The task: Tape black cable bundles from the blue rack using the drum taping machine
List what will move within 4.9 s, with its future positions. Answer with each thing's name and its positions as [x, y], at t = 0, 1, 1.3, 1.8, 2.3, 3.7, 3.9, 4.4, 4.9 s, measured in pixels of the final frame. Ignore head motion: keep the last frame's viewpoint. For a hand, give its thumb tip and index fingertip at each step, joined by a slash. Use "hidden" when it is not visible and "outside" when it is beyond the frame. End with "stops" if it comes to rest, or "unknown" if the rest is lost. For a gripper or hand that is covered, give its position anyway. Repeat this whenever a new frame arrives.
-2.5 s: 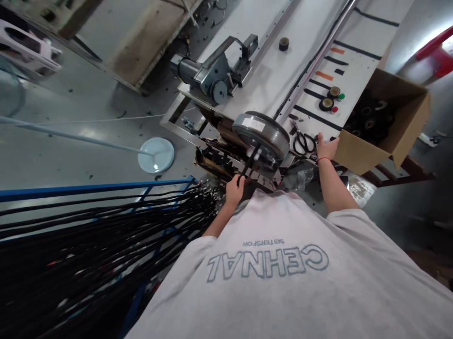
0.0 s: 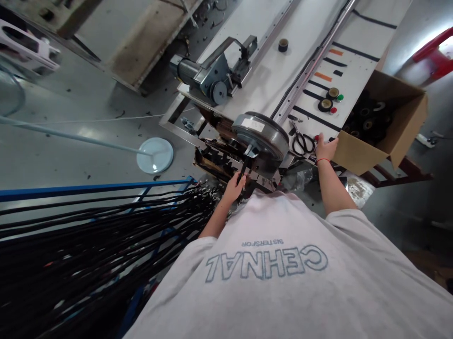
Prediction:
black cable bundle with connectors: [243, 169] [245, 173] [246, 167] [247, 166] [248, 169] [251, 166] [248, 168] [247, 158] [241, 147]
left hand: [246, 177]/[246, 179] [239, 173]/[246, 185] [242, 165]/[247, 178] [246, 163]/[250, 174] [245, 169]/[246, 180] [250, 164]/[253, 167] [250, 160]/[257, 168] [253, 147]/[253, 158] [247, 148]/[242, 149]
right hand: [323, 133]/[336, 137] [320, 135]/[337, 138] [320, 135]/[336, 138] [321, 135]/[336, 138] [319, 136]/[337, 138] [320, 137]/[338, 137] [314, 124]/[324, 118] [234, 104]/[244, 117] [306, 156]/[309, 146]

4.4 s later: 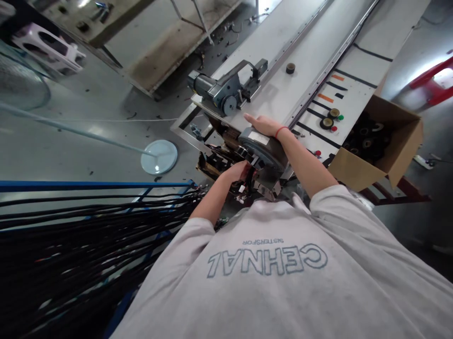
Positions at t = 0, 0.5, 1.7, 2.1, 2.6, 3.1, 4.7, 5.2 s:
black cable bundle with connectors: [250, 168] [244, 156] [237, 170] [243, 173] [245, 192] [237, 189] [248, 180] [245, 173]
sliding clamp with long gray lever: hidden hidden hidden hidden [361, 11] [361, 11] [361, 11] [325, 68]
left hand: [256, 158]/[255, 168] [251, 157]/[245, 159] [242, 166]/[238, 178] [242, 189]/[247, 190] [214, 228]/[210, 227] [235, 189]/[236, 199] [251, 177]/[253, 186] [243, 175]/[245, 187]
right hand: [242, 118]/[250, 129] [306, 170]/[309, 159] [275, 160]/[278, 173] [242, 162]/[247, 169] [235, 207]/[234, 209] [238, 200]/[240, 195] [251, 171]/[251, 180] unknown

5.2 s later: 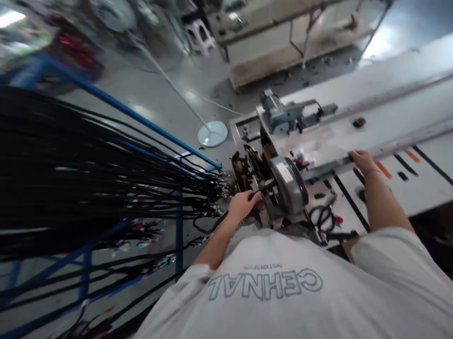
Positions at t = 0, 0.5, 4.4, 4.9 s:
black cable bundle with connectors: hidden hidden [241, 175] [234, 231]
sliding clamp with long gray lever: [411, 140] [375, 152] stops
left hand: [256, 193]/[250, 203] [249, 200]/[244, 212] [225, 206]/[240, 207] unknown

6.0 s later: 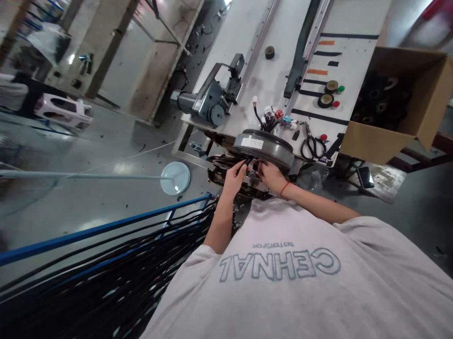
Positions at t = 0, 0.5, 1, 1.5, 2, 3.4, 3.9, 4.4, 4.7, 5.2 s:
black cable bundle with connectors: [250, 163] [248, 169] [247, 183] [253, 171] [252, 172] hidden [254, 157] [257, 160] [250, 182] [232, 200]
sliding clamp with long gray lever: [302, 43] [302, 43] [302, 43] [302, 43] [302, 43] [302, 43] [283, 92] [284, 86] stops
left hand: [248, 165]/[249, 162] [243, 173]/[244, 173] [249, 184]/[252, 188] [252, 169]/[248, 169] [256, 174]/[252, 172] unknown
right hand: [259, 172]/[257, 169] [257, 171]/[258, 167] [251, 170]/[257, 174] [258, 172]/[262, 166] [252, 170]/[247, 166] [262, 56]/[273, 57] [274, 85]/[278, 99] [299, 92]/[292, 88] [335, 99]/[336, 97] [335, 102]/[337, 93]

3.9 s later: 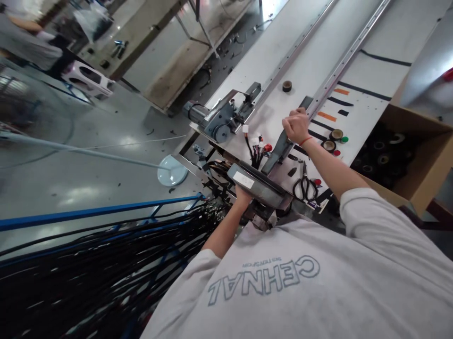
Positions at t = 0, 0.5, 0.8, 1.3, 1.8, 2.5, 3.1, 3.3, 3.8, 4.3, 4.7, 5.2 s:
black cable bundle with connectors: [249, 179] [251, 183] [240, 201] [217, 216] [228, 208] [245, 196] [247, 195] [246, 197] [242, 201] [247, 200] [247, 201] [247, 203]
black-handled scissors: [305, 186] [305, 186] [305, 186] [305, 186] [302, 185] [298, 176] stops
left hand: [252, 175]/[254, 172] [258, 191]/[254, 184] [239, 212]/[240, 215] [198, 233]/[196, 239] unknown
right hand: [283, 120]/[285, 132] [305, 133]/[300, 126] [339, 144]/[341, 141] [339, 146]/[343, 138] [298, 184]/[297, 173] [322, 172]/[344, 172] [326, 171]/[345, 171] stops

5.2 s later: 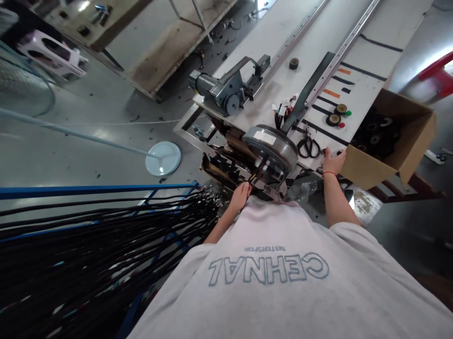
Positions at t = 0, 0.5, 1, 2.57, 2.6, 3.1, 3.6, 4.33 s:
black cable bundle with connectors: [255, 177] [261, 172] [260, 172] [258, 178] [258, 178] [259, 184] [267, 170] [265, 174]
left hand: [248, 180]/[249, 191] [258, 168]/[261, 181] [256, 173]/[259, 175] [260, 183]/[257, 190] [261, 183]/[256, 190] [264, 178]/[262, 194] [270, 170]/[272, 185] [261, 205]/[262, 194]
right hand: [327, 148]/[342, 149] [327, 149]/[343, 149] [319, 143]/[321, 142] [257, 182]/[258, 180] [258, 182]/[261, 182] [257, 184]/[265, 188] unknown

